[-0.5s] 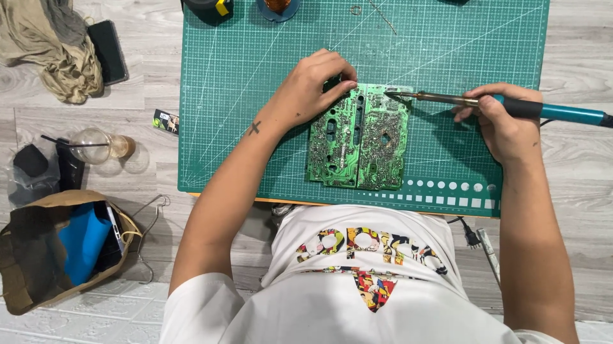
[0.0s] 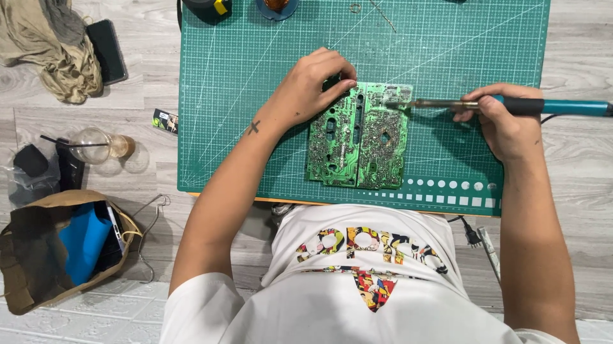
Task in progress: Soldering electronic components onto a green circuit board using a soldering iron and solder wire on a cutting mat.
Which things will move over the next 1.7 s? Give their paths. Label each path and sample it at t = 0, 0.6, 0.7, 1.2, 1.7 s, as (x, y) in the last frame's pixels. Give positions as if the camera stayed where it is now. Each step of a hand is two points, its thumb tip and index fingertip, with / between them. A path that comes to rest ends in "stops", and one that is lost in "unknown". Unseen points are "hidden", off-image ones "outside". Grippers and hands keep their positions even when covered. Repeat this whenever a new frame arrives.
left hand: (356, 82)/(352, 83) (353, 79)/(351, 79) (354, 75)/(352, 76) (338, 56)/(349, 55) (309, 75)/(325, 85)

